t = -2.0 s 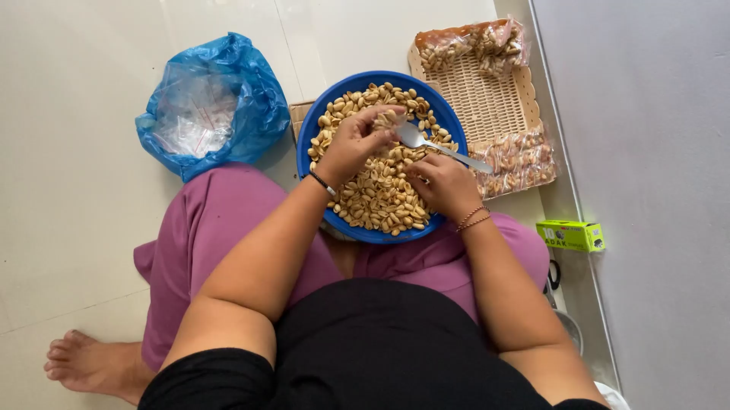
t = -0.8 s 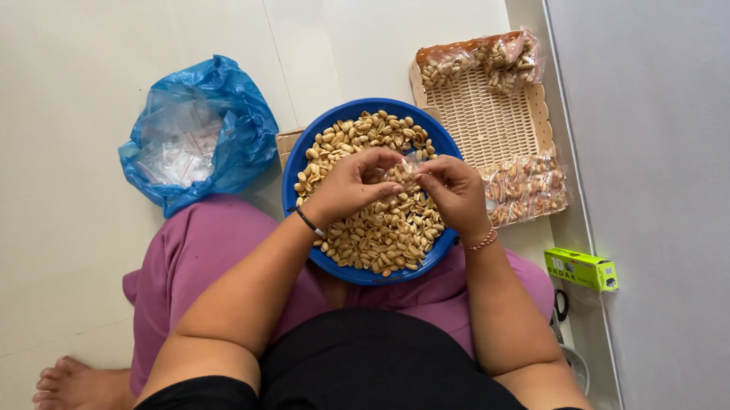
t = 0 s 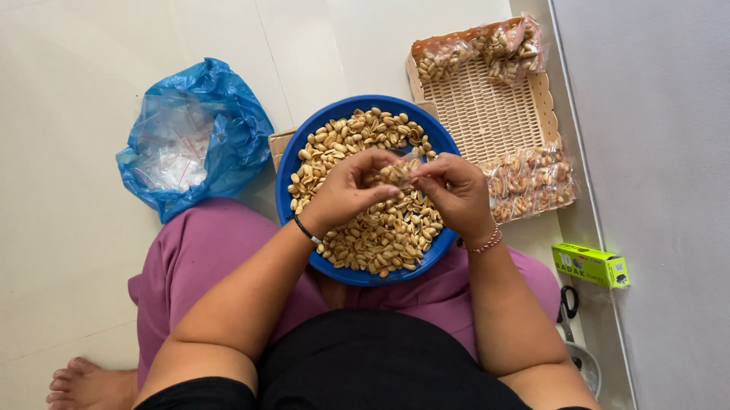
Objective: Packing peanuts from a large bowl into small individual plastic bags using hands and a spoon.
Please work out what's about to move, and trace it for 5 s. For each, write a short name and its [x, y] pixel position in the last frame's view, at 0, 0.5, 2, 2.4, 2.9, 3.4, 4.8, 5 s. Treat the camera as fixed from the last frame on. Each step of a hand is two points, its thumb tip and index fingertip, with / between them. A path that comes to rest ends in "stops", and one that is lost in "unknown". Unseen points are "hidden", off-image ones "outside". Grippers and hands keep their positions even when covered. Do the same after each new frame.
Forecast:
small clear plastic bag of peanuts: [398, 173] [390, 175] [415, 191] [419, 197] [412, 192] [475, 164] hidden hidden
left hand: [405, 195]/[405, 161] [401, 186]/[400, 162] [421, 203]/[415, 180] [417, 210]/[412, 185] [416, 208]/[410, 191] [406, 191]/[400, 152] [98, 112]/[94, 106] [169, 130]/[158, 121]
right hand: [409, 177]/[410, 170] [401, 187]/[397, 168] [447, 225]/[472, 168] [439, 185]/[439, 185] [433, 180]/[433, 181] [506, 153]/[500, 159] [471, 161]/[472, 153] [494, 148]/[494, 143]

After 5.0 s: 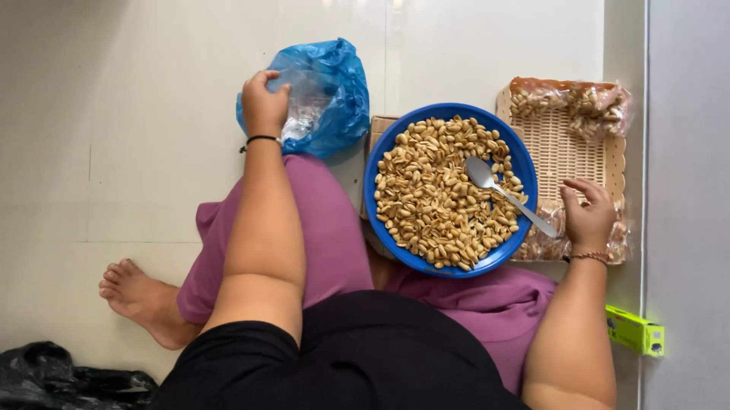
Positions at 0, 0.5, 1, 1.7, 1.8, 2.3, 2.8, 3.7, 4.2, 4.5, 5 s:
small clear plastic bag of peanuts: hidden hidden hidden [300, 92] [300, 94] [291, 94] [297, 86] [300, 87] [483, 174] [498, 171] [495, 163]
left hand: [286, 85]/[279, 75] [278, 95]/[279, 88] [292, 84]/[285, 93] [297, 75]/[295, 83] [295, 81]/[297, 84] [277, 80]/[283, 87] [277, 55]/[288, 70] [268, 44]/[283, 63] [505, 141]/[505, 135] [486, 157]/[493, 151] [486, 163]/[484, 161]
right hand: [565, 187]/[566, 183] [566, 189]/[566, 184] [571, 190]/[569, 184] [574, 189]/[569, 184] [572, 189]/[567, 184] [575, 189]/[569, 183] [581, 188]/[576, 182] [628, 192]/[625, 185] [503, 170]/[497, 165] [521, 172]/[515, 172] [501, 174]/[510, 176]

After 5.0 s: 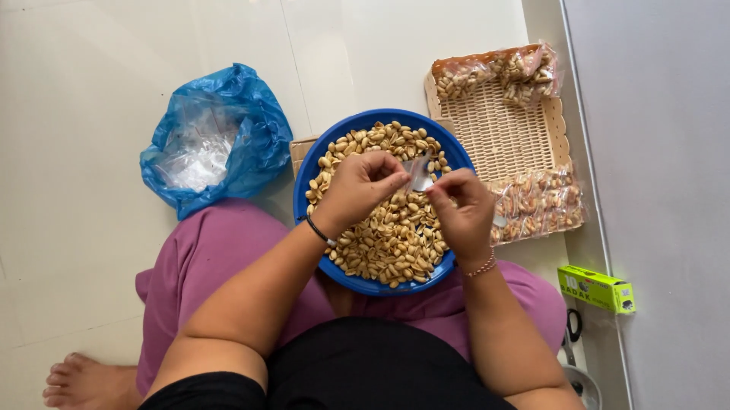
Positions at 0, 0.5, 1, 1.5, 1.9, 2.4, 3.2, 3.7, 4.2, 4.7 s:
small clear plastic bag of peanuts: [417, 174] [413, 180] [411, 180] [408, 180] [402, 196] [398, 193] [387, 183] [356, 165] stops
metal spoon: [429, 187] [429, 187] [429, 187] [429, 187] [429, 187] [429, 187] [429, 187] [447, 191] [434, 178] [482, 157]
left hand: [407, 177]/[406, 175] [416, 181]/[415, 181] [413, 183]/[418, 186] [398, 188]/[390, 193] [411, 210]/[421, 166] [401, 199]/[405, 181] [414, 185]/[397, 176] [385, 162]/[369, 158] stops
right hand: [426, 185]/[436, 184] [416, 189]/[422, 182] [405, 199]/[418, 181] [412, 187]/[406, 191] [414, 188]/[405, 186] [402, 202]/[400, 201] [443, 183]/[441, 170] [484, 223]/[492, 211] [457, 180]/[442, 176] [507, 169]/[491, 160]

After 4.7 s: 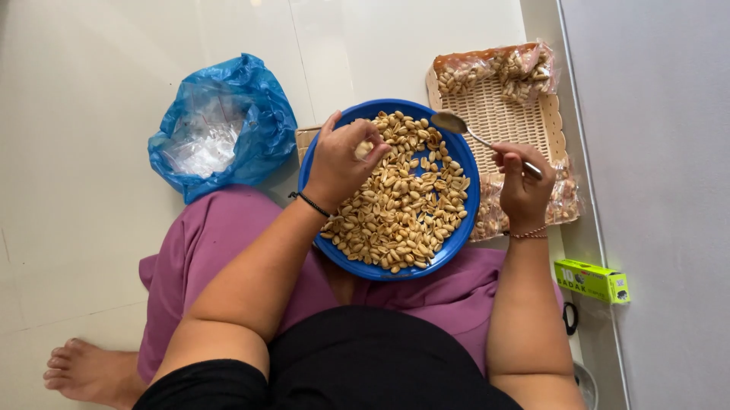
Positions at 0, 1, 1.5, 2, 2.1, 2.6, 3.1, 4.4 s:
small clear plastic bag of peanuts: [364, 149] [364, 149] [373, 155] [391, 168] [393, 172] [408, 181] stops
metal spoon: [485, 142] [467, 170] [471, 168] [505, 167] [506, 169] [485, 186] [484, 190] [467, 203]
left hand: [390, 145]/[377, 143] [389, 143]/[378, 141] [397, 151]/[385, 148] [409, 167]/[397, 162] [414, 171]/[400, 166] [409, 180]/[405, 173] [407, 186]/[406, 172] [421, 189]/[415, 168]
right hand: [510, 151]/[493, 144] [489, 148]/[469, 164] [504, 145]/[482, 157] [562, 151]/[532, 162] [561, 154]/[532, 165] [521, 172]/[498, 179] [514, 178]/[496, 188] [492, 213]/[476, 209]

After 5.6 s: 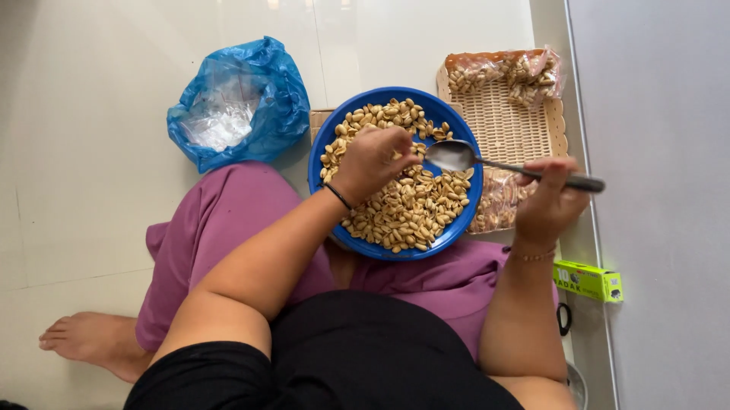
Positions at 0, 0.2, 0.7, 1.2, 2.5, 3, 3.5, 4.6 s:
small clear plastic bag of peanuts: [399, 155] [390, 154] [391, 155] [388, 153] [409, 156] [406, 157] [391, 149] [424, 162]
metal spoon: [508, 167] [499, 173] [465, 172] [462, 176] [450, 170] [465, 170] [442, 198] [441, 185]
left hand: [420, 159]/[410, 146] [421, 159]/[406, 147] [419, 161]/[401, 151] [412, 156]/[398, 147] [419, 169]/[411, 146] [420, 167]/[409, 146] [412, 169]/[409, 141] [437, 178]/[441, 157]
right hand: [563, 162]/[524, 172] [529, 146]/[506, 167] [491, 146]/[472, 162] [483, 151]/[468, 166] [479, 162]/[464, 174] [507, 170]/[488, 178] [444, 238]/[446, 217] [434, 164]/[438, 159]

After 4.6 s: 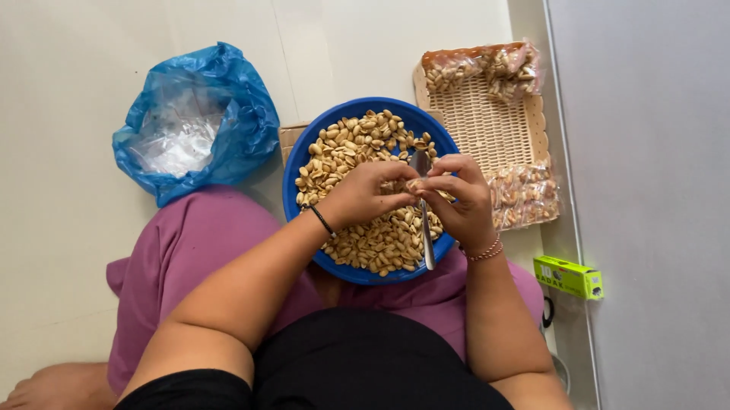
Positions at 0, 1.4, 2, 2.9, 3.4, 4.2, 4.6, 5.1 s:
left hand: [419, 202]/[422, 178] [411, 188]/[412, 182] [400, 169]/[406, 174] [403, 188]/[403, 187] [404, 186]/[404, 180] [395, 180]/[401, 177] [402, 190]/[404, 178] [397, 172]/[400, 168]
right hand: [415, 189]/[420, 184] [429, 170]/[423, 166] [533, 342]/[546, 313] [409, 186]/[402, 187] [412, 175]/[406, 175] [400, 193]/[407, 179] [400, 192]/[405, 175] [400, 183]/[403, 168]

